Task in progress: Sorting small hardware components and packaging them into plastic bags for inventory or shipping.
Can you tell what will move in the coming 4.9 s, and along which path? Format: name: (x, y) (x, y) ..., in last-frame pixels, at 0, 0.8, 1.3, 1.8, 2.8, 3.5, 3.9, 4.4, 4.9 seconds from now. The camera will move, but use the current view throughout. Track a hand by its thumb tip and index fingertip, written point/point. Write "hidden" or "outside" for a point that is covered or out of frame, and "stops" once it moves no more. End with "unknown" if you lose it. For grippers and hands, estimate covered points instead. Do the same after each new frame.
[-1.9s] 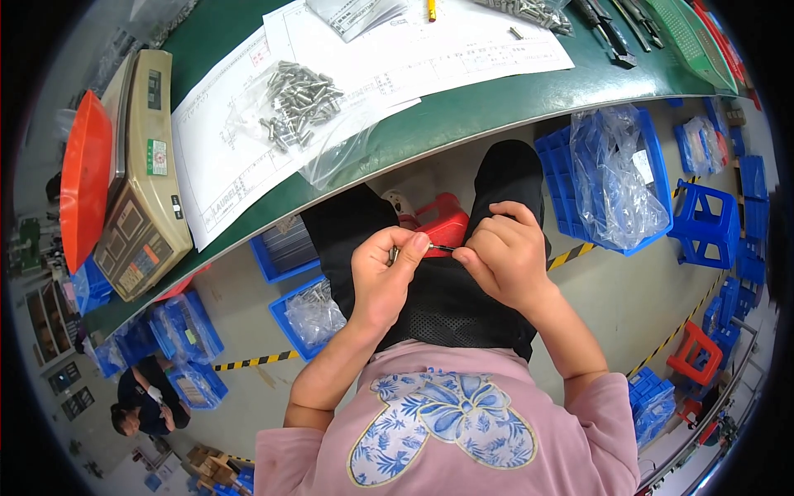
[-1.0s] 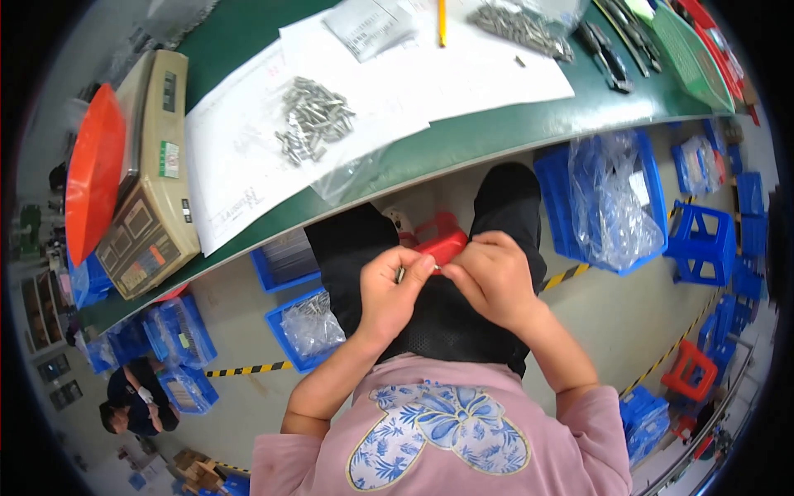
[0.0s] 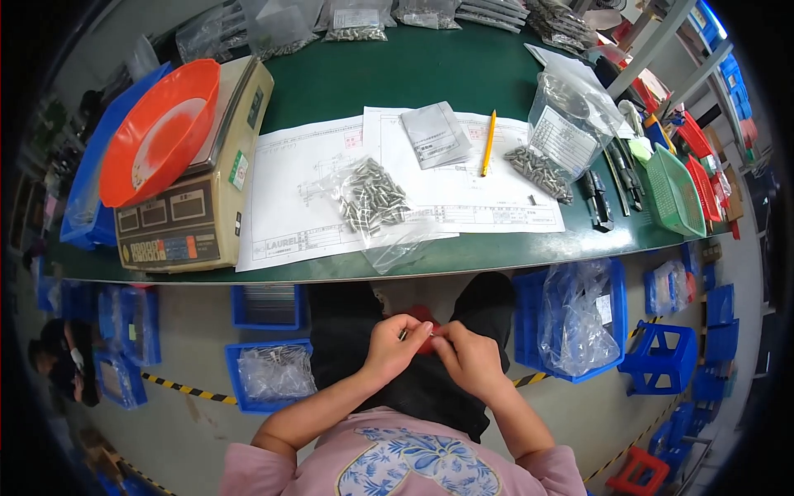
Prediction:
thin black gauge tool: (438, 334) (443, 339) (433, 338) (427, 337) (411, 241) (463, 333) (448, 337) (442, 341) (435, 338)
few small metal pins: (404, 335) (407, 334) (398, 332) (394, 330) (390, 336) (436, 331) (425, 331) (397, 335) (396, 334)
left hand: (428, 327)/(424, 335) (426, 325)/(422, 334) (418, 324)/(415, 338) (415, 321)/(413, 335) (397, 321)/(406, 326) (428, 320)/(438, 331) (423, 323)/(428, 330) (419, 331)/(419, 334) (416, 328)/(417, 332)
right hand: (436, 342)/(445, 335) (435, 342)/(444, 337) (428, 344)/(441, 336) (426, 346)/(438, 338) (410, 243)/(411, 233) (446, 341)/(458, 316) (457, 343)/(462, 336) (439, 343)/(456, 347) (442, 345)/(454, 341)

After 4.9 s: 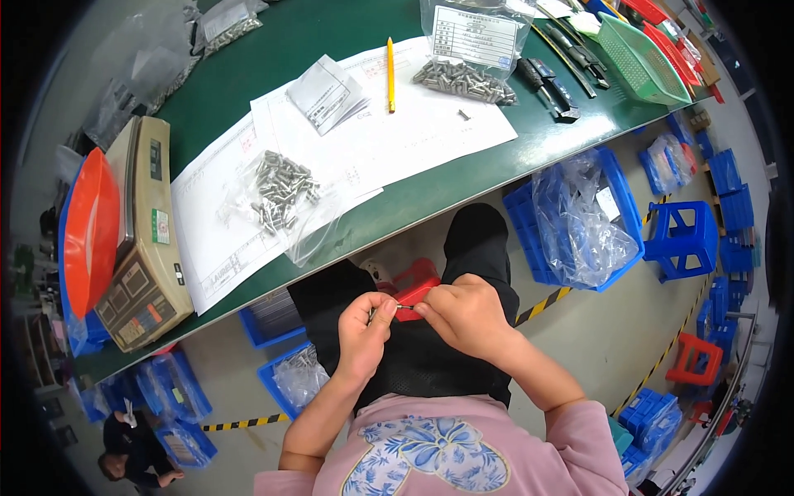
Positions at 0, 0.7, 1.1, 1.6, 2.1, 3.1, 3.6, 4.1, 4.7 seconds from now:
thin black gauge tool: (411, 308) (425, 307) (427, 309) (429, 312) (429, 313) (407, 307) (412, 305) (410, 304) (405, 309)
right hand: (421, 312)/(433, 304) (430, 310)/(443, 306) (431, 313)/(449, 309) (430, 313)/(446, 309) (428, 314)/(442, 309) (417, 315)/(422, 299) stops

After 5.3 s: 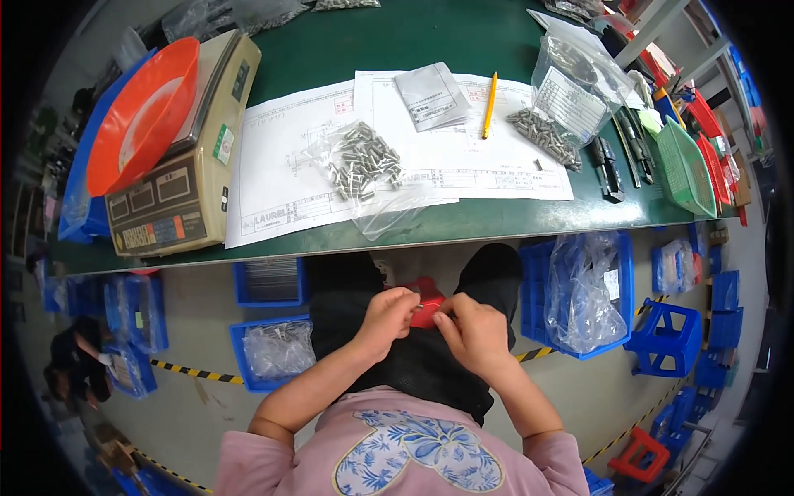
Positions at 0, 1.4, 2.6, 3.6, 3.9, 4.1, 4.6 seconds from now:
small clear zip bag of metal pins: (363, 169) (344, 151) (343, 156) (354, 163) (357, 165) (357, 167) (355, 176)
folded paper slip: (432, 97) (421, 107) (437, 83) (416, 242) (426, 222) (413, 221) (365, 180)
left hand: (416, 296)/(419, 309) (324, 186)/(332, 156) (372, 171)/(341, 98) (346, 220)/(339, 211) (353, 234)/(342, 225) (362, 236)/(351, 228) (358, 233)/(351, 229)
right hand: (438, 313)/(450, 310) (403, 101)/(407, 100) (440, 114)/(463, 102) (451, 239)/(434, 258) (454, 231)/(442, 243) (433, 230)/(424, 247) (389, 191)/(397, 215)

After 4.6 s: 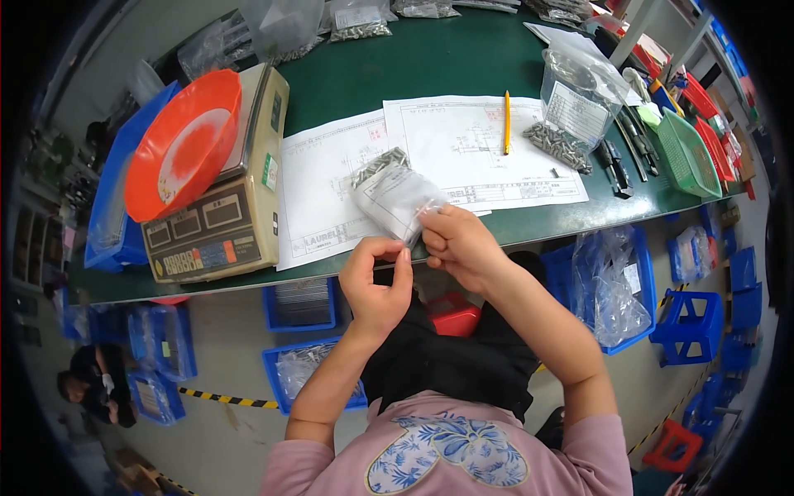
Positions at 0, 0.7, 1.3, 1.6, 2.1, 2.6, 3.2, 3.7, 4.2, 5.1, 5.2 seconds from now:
small clear zip bag of metal pins: (395, 198) (387, 184) (373, 123) (394, 149) (396, 144) (398, 142) (402, 153) (405, 146) (421, 159) (328, 130) (320, 124)
folded paper slip: (399, 202) (391, 187) (377, 122) (395, 144) (397, 140) (399, 138) (398, 149) (401, 141) (377, 135) (331, 124) (328, 117)
left hand: (402, 250)/(396, 246) (372, 196)/(368, 192) (355, 119)/(317, 85) (375, 124)/(373, 115) (378, 112)/(375, 113) (381, 112)/(379, 113) (397, 128)/(395, 126) (384, 120)/(381, 110) (412, 146)/(405, 141) (277, 140)/(272, 145) (275, 134)/(267, 142)
right hand: (427, 210)/(436, 230) (434, 200)/(418, 174) (394, 91)/(393, 91) (428, 123)/(414, 119) (439, 101)/(447, 92) (436, 112)/(439, 109) (422, 123)/(424, 117) (435, 117)/(437, 111) (435, 144)/(442, 139) (364, 85)/(360, 76) (359, 80)/(356, 71)

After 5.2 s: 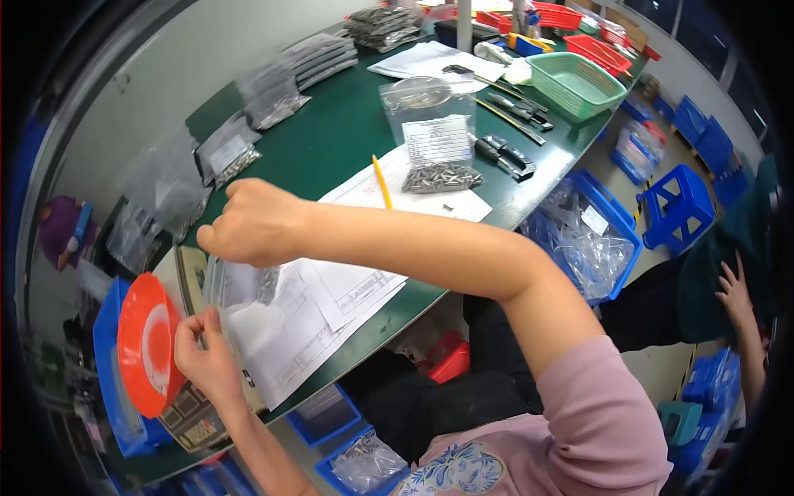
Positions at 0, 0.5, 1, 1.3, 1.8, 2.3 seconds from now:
thin black gauge tool: hidden hidden (521, 247) (524, 260) (497, 299) (497, 313)
small clear zip bag of metal pins: (242, 280) (250, 306) (251, 299) stops
folded paper slip: (239, 281) (241, 293) (243, 304) stops
single small metal pin: (448, 207) (448, 207) (474, 235) (491, 256) (487, 301) (482, 315)
left hand: (210, 314)/(209, 321) (271, 307)/(259, 297) (441, 217)/(440, 211) (488, 259)/(484, 251) (482, 306)/(480, 300) (477, 318)/(475, 313)
right hand: (244, 241)/(236, 238) (240, 252)/(237, 227) (515, 250)/(515, 242) (532, 264)/(538, 255) (511, 301)/(518, 293) (503, 317)/(514, 306)

